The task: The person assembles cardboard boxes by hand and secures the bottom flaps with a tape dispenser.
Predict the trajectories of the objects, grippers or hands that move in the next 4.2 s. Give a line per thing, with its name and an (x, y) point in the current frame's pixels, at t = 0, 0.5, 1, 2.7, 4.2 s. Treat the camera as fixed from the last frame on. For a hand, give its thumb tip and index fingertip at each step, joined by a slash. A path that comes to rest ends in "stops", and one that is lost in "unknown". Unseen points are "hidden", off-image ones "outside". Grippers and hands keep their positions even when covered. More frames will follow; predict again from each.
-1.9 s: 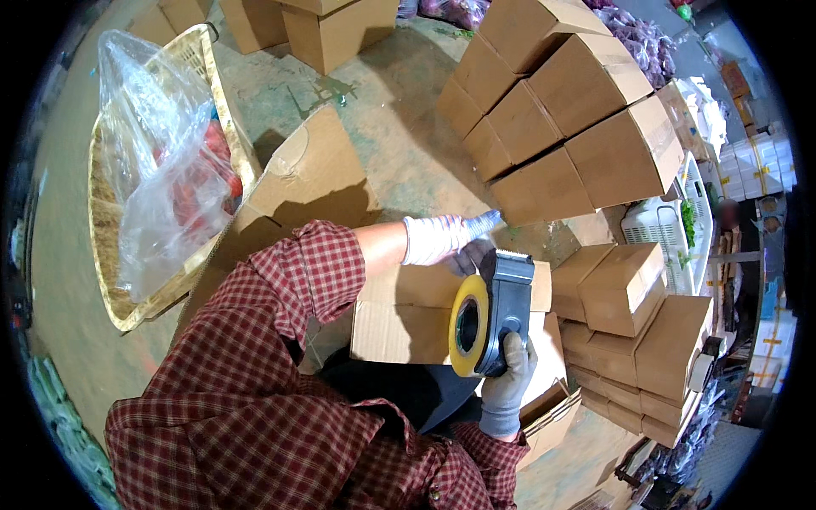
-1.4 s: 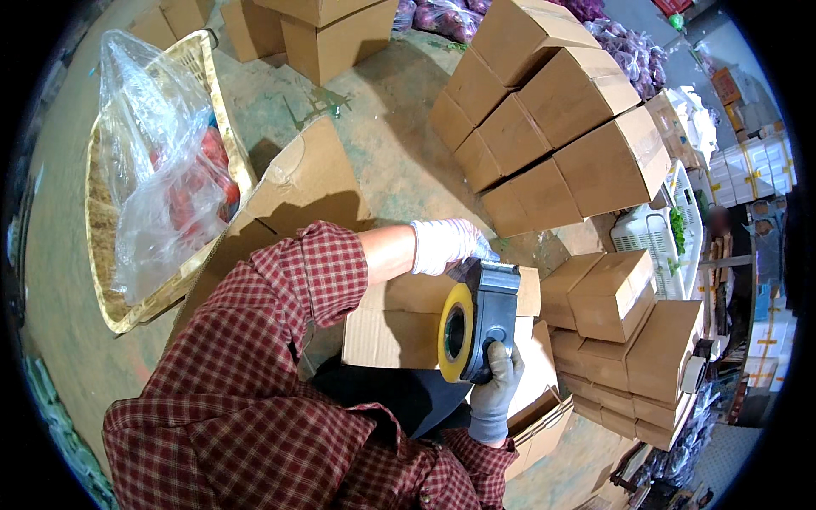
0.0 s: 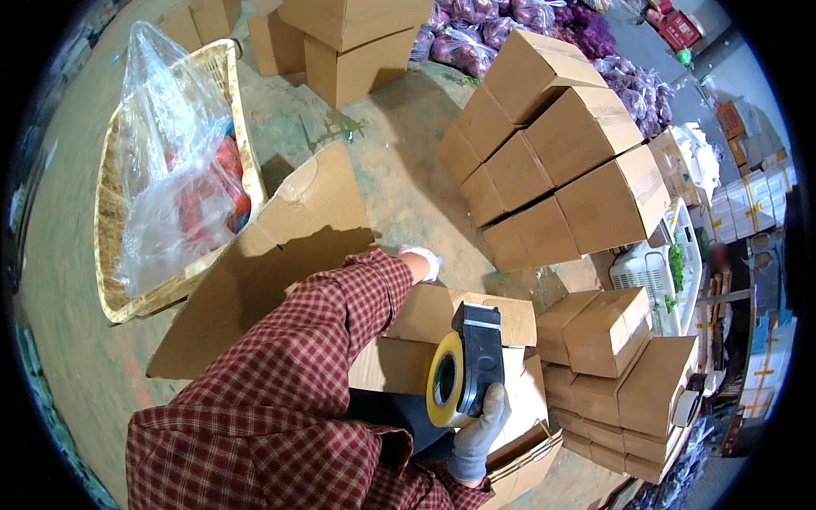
black tape dispenser with yellowish tape roll: (465, 367) (466, 360) (453, 410) (459, 417) (532, 404)
cardboard box with torn flap: (427, 339) (426, 336) (431, 331) (486, 297) (463, 282)
left hand: (437, 276)/(431, 269) (414, 350)/(424, 287) (404, 381)/(415, 325) (453, 344)/(461, 291) (431, 309)/(451, 307)
right hand: (503, 384)/(478, 380) (507, 377)/(480, 366) (473, 435)/(477, 422) (493, 405)/(470, 406) (572, 414)/(561, 395)

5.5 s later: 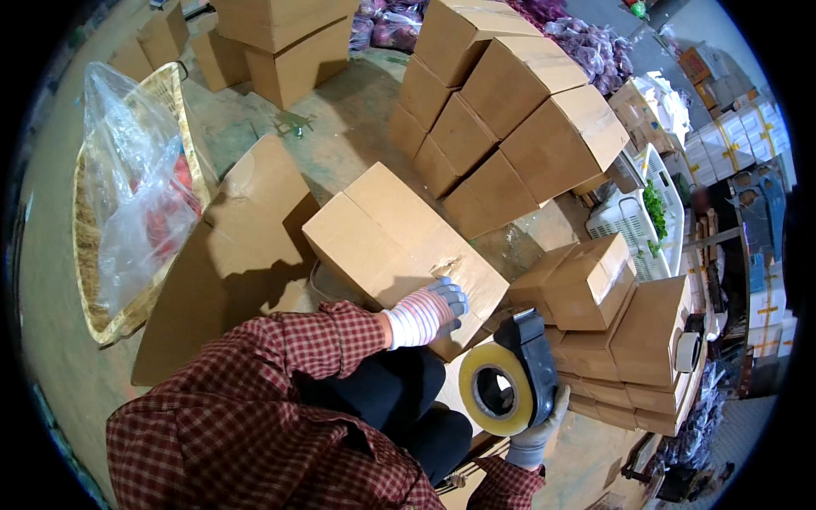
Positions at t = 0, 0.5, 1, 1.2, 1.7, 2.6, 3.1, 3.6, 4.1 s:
black tape dispenser with yellowish tape roll: (510, 377) (497, 379) (507, 341) (522, 343) (513, 333) (511, 335) (512, 340) (551, 385) (497, 342)
cardboard box with torn flap: (405, 255) (402, 257) (402, 257) (402, 257) (402, 257) (402, 257) (404, 266) (409, 271) (406, 273)
left hand: (456, 326)/(465, 307) (479, 322)/(485, 326) (360, 184)/(358, 187) (330, 159)/(323, 164) (334, 202)/(329, 200) (484, 262)/(498, 252) (477, 289)/(497, 281) (473, 286)/(492, 280) (467, 285)/(488, 275)
right hand: (568, 389)/(547, 369) (550, 392)/(531, 375) (552, 353)/(535, 349) (558, 350)/(553, 341) (547, 330)/(541, 334) (546, 340)/(537, 343) (549, 343)/(540, 344) (577, 384)/(573, 385) (512, 332)/(520, 348)

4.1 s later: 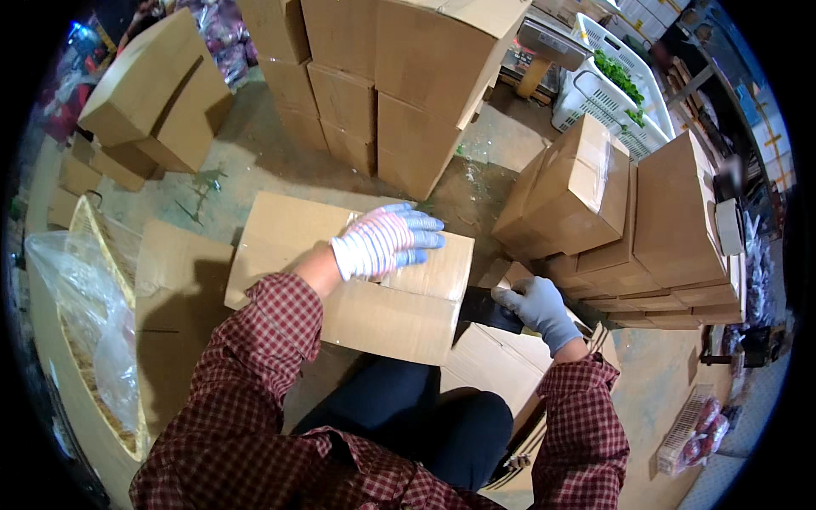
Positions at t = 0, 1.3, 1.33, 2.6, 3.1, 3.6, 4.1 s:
black tape dispenser with yellowish tape roll: (491, 310) (500, 331) (497, 333) (450, 333) (524, 298) (520, 298) (568, 317)
cardboard box with torn flap: (353, 278) (345, 258) (339, 259) (348, 270) (348, 270) (348, 270) (361, 272)
left hand: (418, 264)/(439, 242) (445, 345)/(437, 322) (442, 346)/(435, 324) (356, 258)/(359, 259) (255, 214)/(250, 220) (305, 194)/(304, 170) (354, 222)/(341, 204)
right hand: (501, 293)/(523, 304) (495, 295)/(493, 292) (495, 300)/(490, 294) (523, 328)/(512, 314) (568, 275)/(566, 277) (558, 280)/(552, 286) (589, 302)/(590, 309)

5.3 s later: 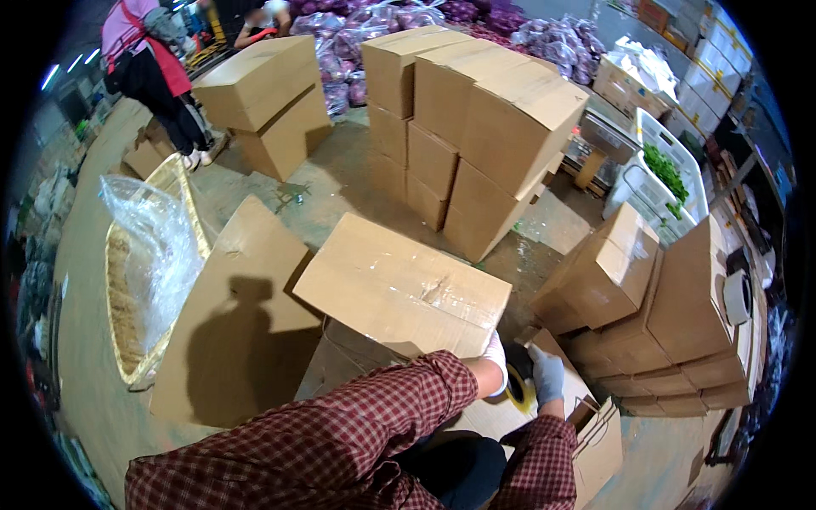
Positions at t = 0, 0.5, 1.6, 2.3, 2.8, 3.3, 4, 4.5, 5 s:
black tape dispenser with yellowish tape roll: (518, 376) (529, 395) (542, 400) (417, 416) stops
cardboard box with torn flap: (403, 288) (411, 300) (405, 295) (406, 298) (425, 298) (403, 176) (246, 43) stops
cardboard box with creased flap: (242, 319) (242, 319) (242, 319) (242, 319) (242, 319) (242, 319) (242, 319) (253, 328) (240, 301)
left hand: (480, 367)/(479, 345) (387, 236)/(381, 214) (346, 303)/(339, 270) (418, 328)/(425, 301) (359, 299)/(342, 267) (202, 217)/(203, 168) (263, 366)/(256, 371) (275, 410)/(270, 422) (266, 380)/(274, 384)
right hand: (531, 352)/(534, 359) (587, 400)/(567, 385) (562, 393)/(567, 410) (441, 321)/(453, 293) (491, 324)/(510, 310) (457, 246)/(494, 214) (463, 355)/(460, 344) (463, 398)/(470, 365) (471, 374)/(473, 374)

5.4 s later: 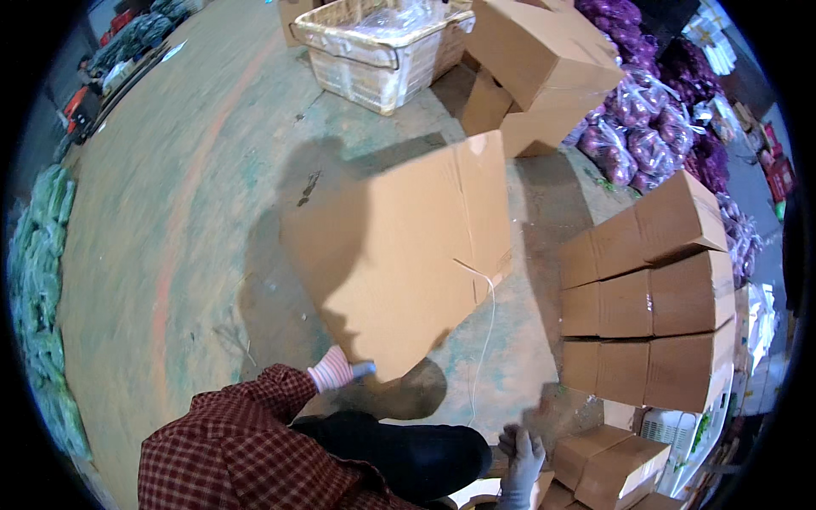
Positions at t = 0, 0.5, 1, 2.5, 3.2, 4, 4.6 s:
cardboard box with creased flap: (402, 255) (478, 327) (494, 367) (525, 382) (536, 376) (537, 394) (552, 396)
left hand: (369, 370)/(369, 352) (487, 345)/(494, 312) (520, 390)/(527, 343) (501, 331)/(515, 315) (501, 259)/(508, 247) (477, 346)/(467, 309) (474, 420)/(461, 379)
right hand: (522, 433)/(514, 426) (519, 347)/(525, 329) (531, 356)/(532, 341) (566, 390)/(606, 374) (580, 448)/(582, 444) (537, 428)/(540, 430) (569, 434)/(553, 432)

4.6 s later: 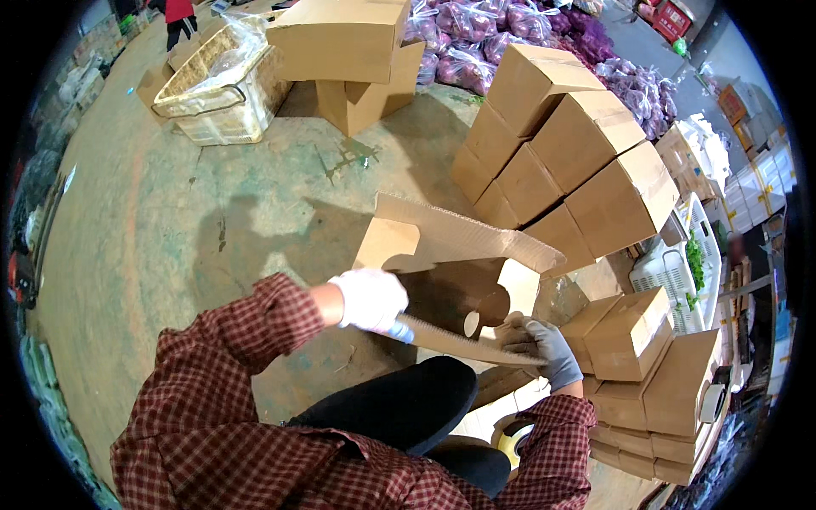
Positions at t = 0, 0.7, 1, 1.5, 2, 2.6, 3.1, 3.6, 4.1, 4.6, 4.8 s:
black tape dispenser with yellowish tape roll: (513, 444) (513, 444) (513, 444) (513, 444) (513, 444) (513, 444) (513, 444) (513, 444) (513, 444) (529, 432) (532, 434)
cardboard box with creased flap: (456, 283) (437, 292) (440, 301) (437, 295) (453, 293) (461, 314) (462, 317) (460, 315) (456, 318) (463, 320) (463, 318)
left hand: (409, 340)/(385, 311) (452, 341)/(451, 298) (453, 344)/(456, 309) (447, 338)/(457, 328) (464, 306)/(478, 267) (456, 318)/(473, 276) (462, 321)/(478, 281) (461, 320)/(479, 282) (449, 322)/(474, 287) stops
right hand: (527, 317)/(512, 324) (509, 250)/(513, 239) (486, 285)/(496, 259) (458, 319)/(472, 285) (469, 361)/(512, 346) (479, 363)/(504, 329) (546, 321)/(562, 308) (528, 310)/(540, 291) (551, 342)/(561, 329) (522, 440)/(522, 450) (514, 420)/(522, 437)

